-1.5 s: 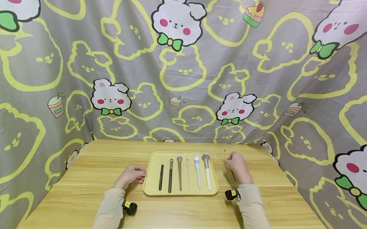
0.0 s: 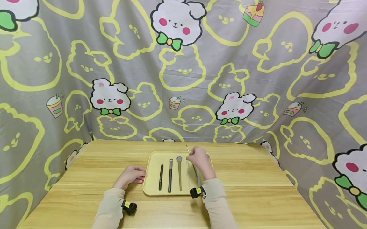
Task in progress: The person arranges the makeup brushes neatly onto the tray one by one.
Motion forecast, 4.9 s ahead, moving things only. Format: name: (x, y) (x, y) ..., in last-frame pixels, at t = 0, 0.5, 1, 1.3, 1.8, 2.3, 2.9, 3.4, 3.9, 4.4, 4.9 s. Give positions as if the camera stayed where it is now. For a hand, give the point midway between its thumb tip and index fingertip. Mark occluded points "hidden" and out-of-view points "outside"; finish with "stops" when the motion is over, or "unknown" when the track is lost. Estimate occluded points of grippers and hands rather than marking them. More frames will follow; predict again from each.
thin gold makeup brush: (192, 161) (180, 161) (167, 164) (161, 167) (153, 170) (151, 172) stops
right hand: (191, 158) (178, 159) (166, 161) (159, 164) (151, 167) stops

